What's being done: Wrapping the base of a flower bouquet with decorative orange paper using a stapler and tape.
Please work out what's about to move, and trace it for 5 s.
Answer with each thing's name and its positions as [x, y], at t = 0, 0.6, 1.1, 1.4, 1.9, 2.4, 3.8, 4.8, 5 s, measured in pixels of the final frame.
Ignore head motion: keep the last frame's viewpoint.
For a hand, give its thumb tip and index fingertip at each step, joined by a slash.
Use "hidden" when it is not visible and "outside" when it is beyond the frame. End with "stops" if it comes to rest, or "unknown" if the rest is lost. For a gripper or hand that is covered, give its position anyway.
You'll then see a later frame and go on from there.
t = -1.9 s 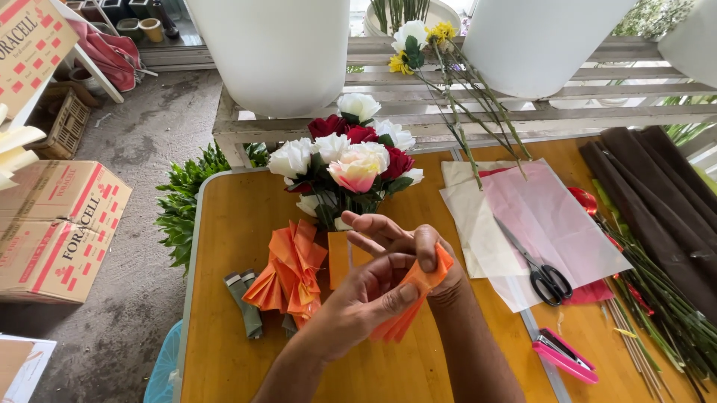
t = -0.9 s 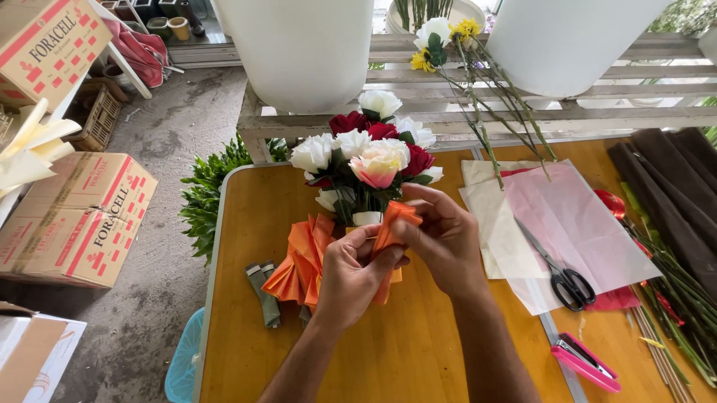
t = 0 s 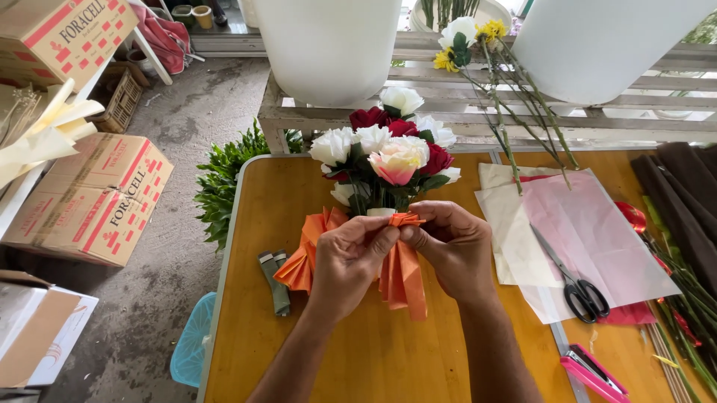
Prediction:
pleated orange paper strip: [403, 264] [404, 263] [408, 267] [405, 277] [414, 276] [418, 272] [410, 257] stops
left hand: [396, 232]/[398, 216] [382, 226]/[390, 228] [391, 236]/[396, 208] [384, 234]/[389, 207] [381, 235]/[395, 229] [398, 250]/[406, 248] [415, 252]/[406, 239] [415, 250]/[418, 230] [420, 251]/[424, 235]
right hand: [397, 231]/[409, 205] [403, 230]/[410, 215] [406, 238]/[413, 228] [406, 227]/[416, 227] [409, 225]/[425, 222] [418, 223]/[428, 222] [432, 215]/[436, 216] [433, 229]/[430, 217] [430, 240]/[428, 227]

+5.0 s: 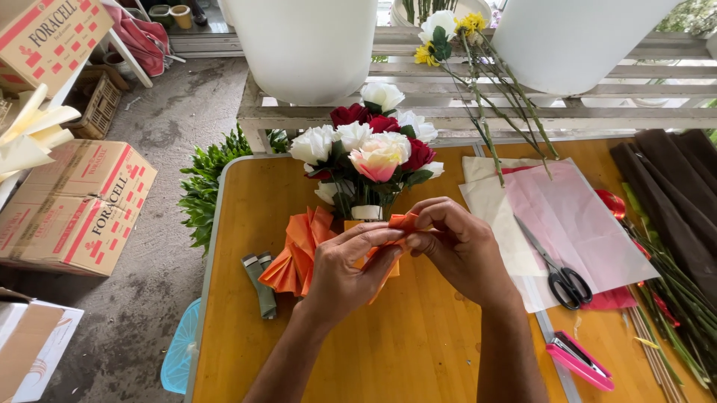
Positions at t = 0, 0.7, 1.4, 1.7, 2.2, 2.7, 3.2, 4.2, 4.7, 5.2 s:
pleated orange paper strip: [394, 249] [400, 244] [407, 263] [407, 265] [407, 264] [399, 259] [392, 256] [398, 242] [401, 235] [405, 235]
left hand: [402, 246]/[406, 229] [403, 250]/[405, 226] [406, 243]/[405, 233] [401, 240]/[402, 233] [413, 250]/[402, 233] [405, 250]/[403, 235] [399, 244]/[394, 231] [406, 242]/[415, 243] stops
right hand: [412, 235]/[410, 221] [423, 217]/[419, 217] [418, 211]/[418, 214] [421, 209]/[416, 211] [417, 211]/[417, 215] [424, 208]/[420, 218] [408, 218]/[418, 177] [432, 201]/[425, 185] [423, 210]/[421, 197] [435, 206]/[432, 201]

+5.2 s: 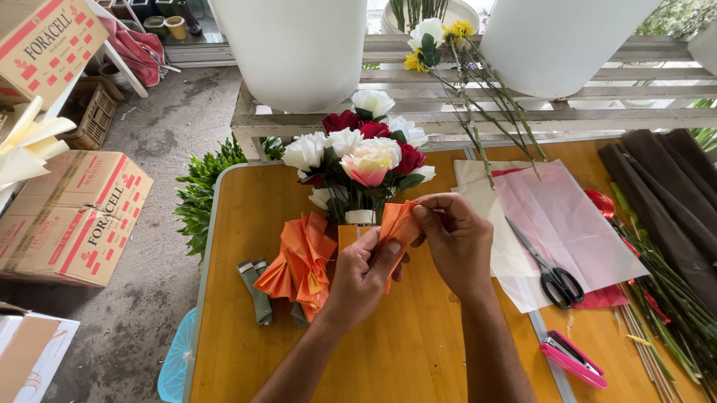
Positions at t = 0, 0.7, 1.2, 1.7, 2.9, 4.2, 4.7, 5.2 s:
pleated orange paper strip: [395, 237] [399, 239] [398, 236] [399, 236] [402, 234] [416, 226] [406, 218] [386, 204]
left hand: [396, 241]/[406, 244] [401, 248]/[410, 248] [401, 241]/[408, 260] [402, 246]/[410, 262] [401, 248]/[403, 265] [411, 253]/[419, 253] [405, 250]/[412, 244] [385, 241]/[359, 205]
right hand: [423, 208]/[420, 204] [417, 215]/[411, 204] [425, 205]/[414, 187] [422, 200]/[413, 198] [461, 190]/[439, 163] [423, 209]/[467, 164] [405, 210]/[448, 161] [385, 215]/[411, 169]

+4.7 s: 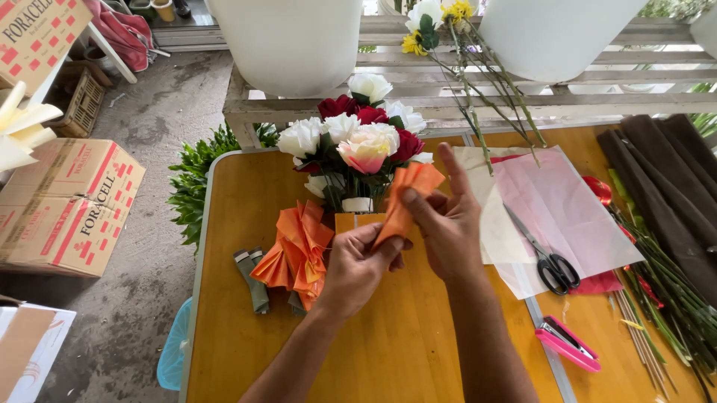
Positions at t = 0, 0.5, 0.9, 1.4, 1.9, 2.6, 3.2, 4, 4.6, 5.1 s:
pleated orange paper strip: [404, 206] [384, 191] [375, 202] [320, 225] [317, 234] [331, 231] [343, 220] [302, 214] [341, 217] [376, 234]
left hand: [404, 239]/[410, 233] [383, 229]/[356, 192] [370, 232]/[363, 192] [314, 195]/[316, 207] [315, 198]/[313, 215] [315, 191]/[324, 200] [311, 190]/[336, 194] [296, 188]/[303, 190] [341, 212]/[338, 211] [365, 224]/[359, 223]
right hand: [404, 198]/[448, 147] [384, 203]/[410, 155] [374, 214]/[426, 154] [332, 252]/[353, 184] [355, 234]/[362, 171] [332, 241]/[361, 182] [339, 231]/[374, 173] [354, 230]/[377, 161] [348, 238]/[381, 169] [476, 286]/[494, 255]

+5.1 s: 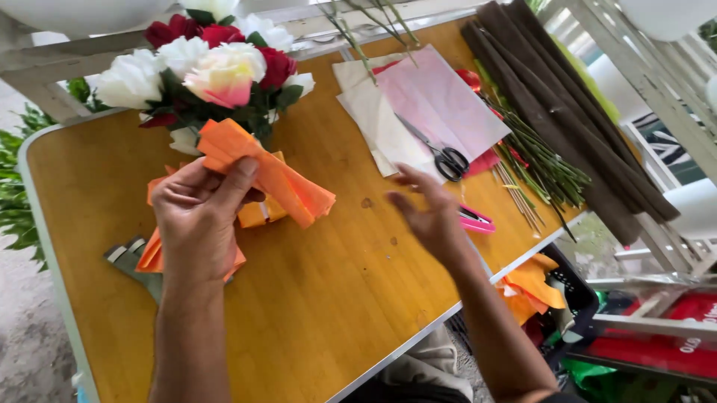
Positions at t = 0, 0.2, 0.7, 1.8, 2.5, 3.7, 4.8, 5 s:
pleated orange paper strip: [269, 172] [270, 170] [277, 162] [308, 165] [314, 168] [271, 156] [276, 161] [285, 151]
pink stapler: [474, 219] [466, 219] [312, 234] [310, 195] [320, 189] [295, 199] [439, 201] [439, 201]
left hand: [251, 164]/[244, 165] [254, 159]/[248, 160] [248, 157]/[252, 150] [287, 166]/[288, 166] [294, 166]/[297, 165] [242, 153]/[277, 142] [271, 169]/[219, 113] [289, 177]/[274, 137]
right hand: [387, 197]/[396, 162] [456, 231]/[474, 200] [316, 255]/[310, 234] [308, 217]/[307, 184] [322, 209]/[311, 191] [298, 219]/[292, 193] [262, 154]/[274, 76] [278, 126]/[293, 72]

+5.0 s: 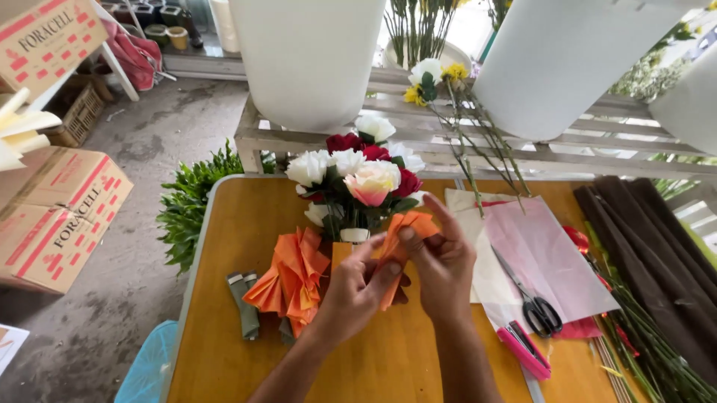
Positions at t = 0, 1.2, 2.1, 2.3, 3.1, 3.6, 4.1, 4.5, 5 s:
pleated orange paper strip: [400, 249] [412, 249] [356, 244] [339, 242] [376, 265] [394, 248] [405, 249] [406, 255] [410, 250]
left hand: [395, 270]/[394, 234] [415, 279]/[412, 292] [362, 227]/[355, 223] [341, 216]/[338, 225] [389, 245]/[384, 247] [397, 261]/[407, 254] [399, 268]/[409, 267] [404, 271]/[415, 263] [397, 280]/[407, 267]
right hand: [405, 230]/[429, 195] [419, 228]/[437, 198] [353, 261]/[377, 205] [342, 277]/[363, 212] [388, 232]/[402, 204] [422, 219]/[432, 204] [406, 234]/[427, 194] [431, 221]/[440, 203] [440, 218]/[445, 205]

